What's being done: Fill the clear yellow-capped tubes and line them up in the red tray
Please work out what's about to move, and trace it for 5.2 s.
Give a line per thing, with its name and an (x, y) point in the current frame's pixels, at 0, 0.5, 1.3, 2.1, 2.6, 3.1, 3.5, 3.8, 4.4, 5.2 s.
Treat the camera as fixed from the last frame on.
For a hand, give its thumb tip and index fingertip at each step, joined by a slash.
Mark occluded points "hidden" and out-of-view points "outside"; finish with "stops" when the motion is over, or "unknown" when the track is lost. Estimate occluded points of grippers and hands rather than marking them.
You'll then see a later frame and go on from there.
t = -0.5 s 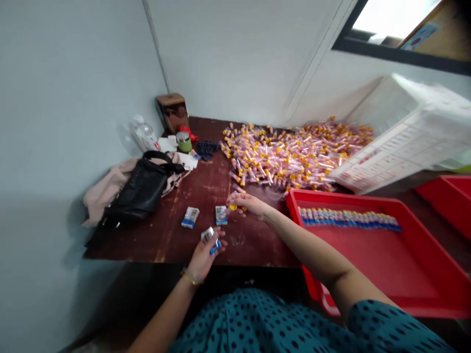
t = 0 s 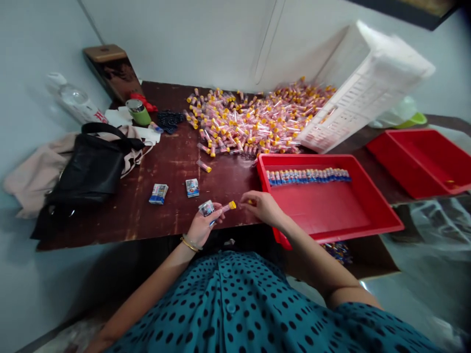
stack of blue label sleeves: (208, 211) (211, 211) (216, 207) (219, 213) (213, 213) (216, 214) (226, 217) (230, 216) (230, 214) (224, 211)
clear yellow-capped tube: (248, 204) (244, 215) (239, 217) (245, 212) (243, 194) (239, 204) (238, 213) (242, 212) (266, 195) (347, 172)
clear yellow-capped tube: (227, 208) (231, 208) (242, 193) (242, 193) (242, 193) (242, 193) (242, 193) (242, 193) (242, 193) (237, 193)
left hand: (224, 211)/(221, 207) (219, 206)/(223, 202) (230, 209)/(225, 204) (232, 212)/(229, 213) (228, 217)/(222, 217) (232, 220)/(225, 219) (236, 212)/(236, 216) (240, 212)/(241, 216) (241, 207)/(243, 205) (233, 209)/(234, 208)
right hand: (241, 205)/(240, 203) (239, 198)/(238, 202) (228, 204)/(229, 210) (233, 205)/(235, 208) (250, 196)/(248, 191) (242, 198)/(236, 191) (237, 215)/(238, 210) (242, 212)/(241, 210) (276, 186)/(274, 180) (238, 197)/(236, 197)

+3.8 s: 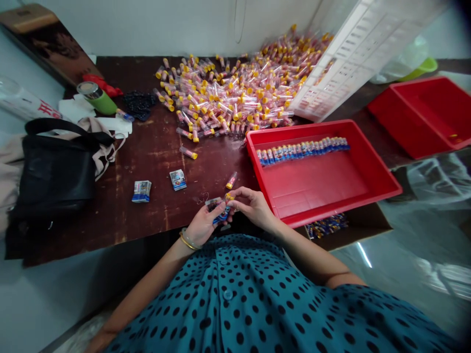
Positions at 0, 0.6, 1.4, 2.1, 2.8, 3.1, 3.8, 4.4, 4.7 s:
stack of blue label sleeves: (217, 210) (217, 206) (211, 204) (203, 204) (210, 211) (210, 210) (212, 208) (216, 209) (219, 207)
clear yellow-capped tube: (227, 205) (253, 183) (345, 143) stops
clear yellow-capped tube: (232, 180) (232, 180) (226, 181) (220, 189) (228, 192) (233, 187) (229, 195) (227, 209) (230, 207)
left hand: (228, 204)/(230, 207) (228, 198)/(232, 195) (220, 200)/(223, 198) (219, 203)/(216, 205) (230, 215)/(222, 214) (230, 216)/(221, 214) (230, 212)/(223, 212) (230, 206)/(230, 207) (231, 204)/(231, 204)
right hand: (228, 204)/(229, 201) (264, 170)/(262, 163) (228, 185)/(225, 185) (227, 189)/(222, 189) (235, 185)/(232, 176) (239, 176)/(240, 173) (234, 188)/(237, 187) (228, 210)/(230, 203) (232, 206)/(233, 199)

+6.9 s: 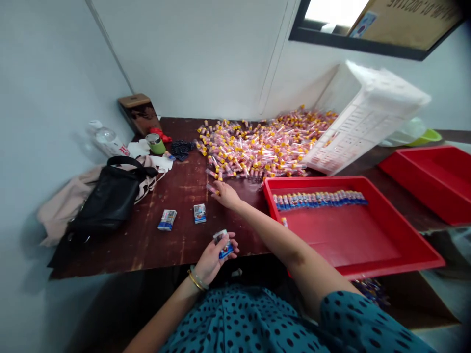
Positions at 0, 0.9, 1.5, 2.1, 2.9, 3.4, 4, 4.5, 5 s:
stack of blue label sleeves: (223, 244) (217, 236) (217, 239) (226, 244) (230, 245) (221, 244) (205, 246) (205, 238) (212, 233)
clear yellow-capped tube: (213, 189) (232, 226) (245, 218) (241, 236) (297, 212) (292, 224) stops
clear yellow-capped tube: hidden hidden hidden hidden hidden hidden (213, 173) (229, 205) (225, 237)
clear yellow-capped tube: hidden hidden hidden hidden hidden hidden hidden (240, 210) (247, 246)
left hand: (230, 236)/(235, 237) (233, 233)/(231, 233) (236, 244)/(228, 243) (238, 241)/(240, 243) (241, 240)/(245, 240) (232, 239)/(234, 238) (216, 237)/(218, 240) (216, 230)/(217, 230) (226, 229)/(224, 229)
right hand: (216, 194)/(214, 189) (233, 228)/(236, 230) (253, 211)/(253, 208) (244, 230)/(244, 229) (293, 210)/(295, 203) (288, 206)/(290, 207) (214, 176)/(213, 173) (237, 210)/(234, 207) (240, 230)/(239, 230)

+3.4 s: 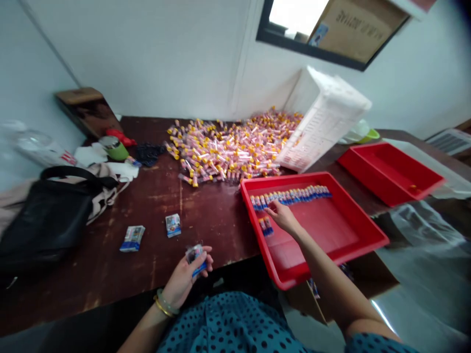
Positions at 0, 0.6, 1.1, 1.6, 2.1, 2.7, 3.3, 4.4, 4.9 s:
stack of blue label sleeves: (196, 260) (177, 265) (178, 256) (185, 249) (197, 257) (194, 249) (192, 255) (203, 257) (208, 260)
clear yellow-capped tube: hidden (185, 179) (204, 213) (200, 253) (224, 242) (216, 240) (221, 233) (219, 240) (220, 261)
clear yellow-capped tube: hidden hidden (217, 216) (225, 256) (242, 249) (243, 257) (244, 250) (243, 252) (244, 272)
left hand: (207, 252)/(211, 249) (189, 253)/(194, 254) (189, 245)/(192, 243) (200, 242)/(199, 241) (210, 251)/(210, 252) (212, 248)/(207, 246) (211, 258)/(204, 261) (219, 258)/(217, 256) (223, 260)/(223, 257)
right hand: (265, 207)/(267, 208) (187, 182)/(186, 178) (214, 217)/(210, 213) (217, 240)/(215, 240) (227, 234)/(230, 238) (219, 240)/(217, 244) (226, 231)/(223, 231) (219, 237)/(223, 228) (222, 245)/(227, 246)

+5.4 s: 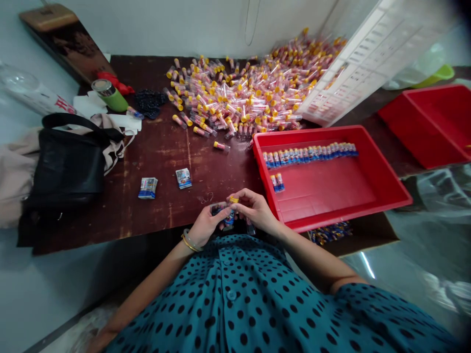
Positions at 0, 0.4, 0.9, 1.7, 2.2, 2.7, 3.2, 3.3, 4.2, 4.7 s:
stack of blue label sleeves: (219, 210) (221, 209) (228, 203) (230, 205) (230, 203) (230, 206) (227, 201) (229, 202) (213, 203) (214, 204)
clear yellow-capped tube: (231, 211) (231, 210) (238, 205) (238, 205) (278, 182) (287, 181) stops
clear yellow-capped tube: (250, 226) (253, 224) (261, 214) (267, 222) (300, 198) (301, 188) (278, 200) (263, 212) (243, 193) (237, 183)
left hand: (234, 208)/(235, 214) (236, 207)/(236, 213) (241, 201)/(243, 204) (244, 204)/(244, 205) (243, 202)/(246, 198) (241, 202)/(243, 202) (245, 201)/(240, 203) (246, 202)/(241, 203) (219, 191)/(225, 192) (230, 203)/(226, 207)
right hand: (231, 207)/(233, 203) (234, 204)/(235, 203) (239, 227)/(241, 181) (246, 201)/(243, 196) (283, 172)/(279, 165) (284, 173)/(287, 175) (262, 177)/(261, 181) (240, 197)/(243, 198) (230, 194)/(234, 197) (244, 185)/(241, 183)

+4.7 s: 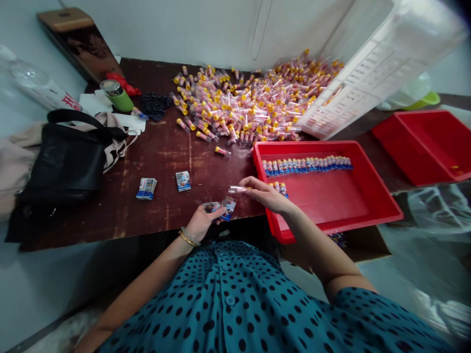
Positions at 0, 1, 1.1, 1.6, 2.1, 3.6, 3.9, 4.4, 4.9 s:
stack of blue label sleeves: (213, 208) (207, 206) (208, 206) (218, 208) (226, 209) (215, 211) (215, 211) (185, 201) (208, 207)
clear yellow-capped tube: (238, 189) (242, 182) (244, 185) (238, 196) (241, 207) (292, 188) stops
clear yellow-capped tube: (222, 151) (222, 151) (222, 151) (222, 151) (222, 151) (222, 151) (221, 150) (214, 186) (227, 192)
left hand: (229, 209)/(224, 212) (226, 211)/(218, 213) (226, 212)/(219, 211) (234, 208)/(231, 210) (240, 208)/(241, 211) (226, 206)/(229, 205) (226, 201)/(228, 208) (198, 193)/(198, 196) (219, 205)/(220, 204)
right hand: (244, 191)/(240, 189) (250, 178)/(248, 173) (252, 180)/(249, 174) (241, 192)/(242, 185) (241, 213)/(242, 202) (290, 181)/(290, 177) (230, 153)/(226, 150) (196, 192)/(199, 192) (213, 198)/(214, 201)

